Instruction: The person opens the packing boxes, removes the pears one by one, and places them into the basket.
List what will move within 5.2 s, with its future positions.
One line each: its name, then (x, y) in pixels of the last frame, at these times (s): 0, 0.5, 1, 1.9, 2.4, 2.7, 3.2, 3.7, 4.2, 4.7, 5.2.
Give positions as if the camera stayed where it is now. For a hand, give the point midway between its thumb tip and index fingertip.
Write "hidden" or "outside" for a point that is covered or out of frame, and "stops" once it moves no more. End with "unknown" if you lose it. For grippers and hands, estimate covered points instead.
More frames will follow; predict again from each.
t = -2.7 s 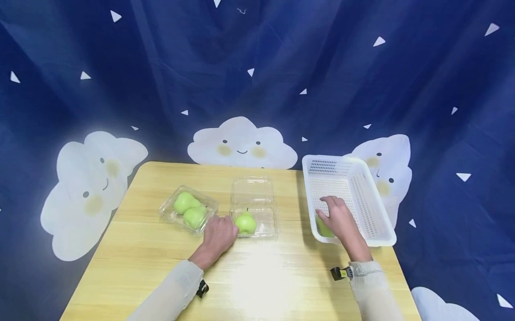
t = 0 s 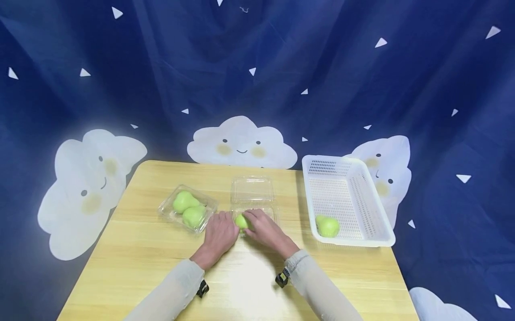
green pear: (244, 222) (245, 222) (255, 217) (279, 205) (300, 199) (317, 198) (333, 202) (346, 208) (353, 215) (354, 223) (350, 228)
right hand: (241, 222) (243, 221) (254, 216) (280, 206) (303, 201) (320, 199) (337, 203) (351, 208) (357, 213) (357, 222) (353, 225)

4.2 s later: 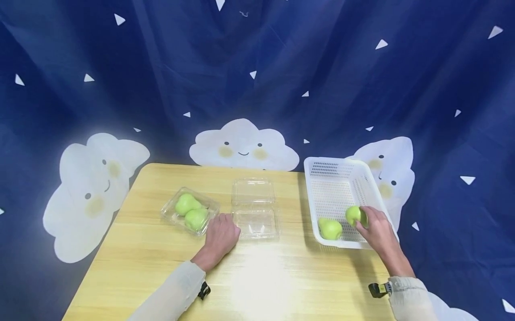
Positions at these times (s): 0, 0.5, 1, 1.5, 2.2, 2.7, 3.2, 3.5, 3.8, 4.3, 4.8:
green pear: (355, 217) (356, 226) (352, 230) stops
open clear plastic clamshell box: (254, 209) (256, 208) (256, 208) (258, 207) (261, 201) (264, 200) stops
left hand: (228, 228) (229, 227) (229, 226) (231, 223) (235, 218) (240, 216) (238, 212) (234, 210) (227, 207) (210, 203) (192, 196)
right hand: (359, 215) (360, 224) (355, 227) (355, 227) (355, 221) (347, 210) (322, 203) (305, 202) (279, 205) (246, 214) (223, 223)

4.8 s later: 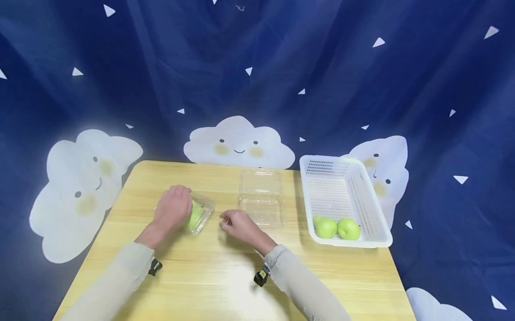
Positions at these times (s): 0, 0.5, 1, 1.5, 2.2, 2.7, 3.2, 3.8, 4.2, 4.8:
clear plastic box with two pears: (188, 212) (188, 212) (188, 212) (187, 213) (196, 227) (205, 236) (211, 241) (224, 232) (227, 228) (226, 226)
left hand: (186, 195) (163, 197) (157, 201) (158, 206) (167, 224) (175, 234) (181, 240) (195, 231) (197, 228) (197, 226)
right hand: (218, 222) (210, 222) (205, 225) (206, 229) (221, 240) (230, 246) (236, 253) (249, 240) (252, 235) (253, 222)

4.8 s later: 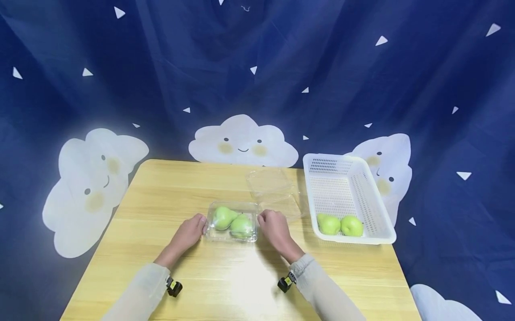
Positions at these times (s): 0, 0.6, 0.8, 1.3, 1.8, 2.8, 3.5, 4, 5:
right hand: (257, 219) (229, 225) (222, 230) (212, 242) (214, 244) (226, 240) (229, 236) stops

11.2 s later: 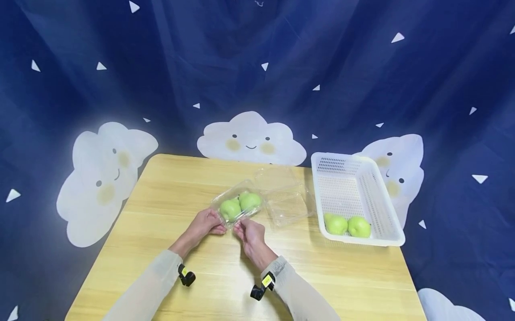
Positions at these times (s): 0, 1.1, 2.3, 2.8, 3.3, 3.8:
left hand: (218, 222) (215, 220) (215, 214) (209, 215) (221, 232) (239, 232)
right hand: (237, 220) (229, 223) (248, 222) (258, 221) stops

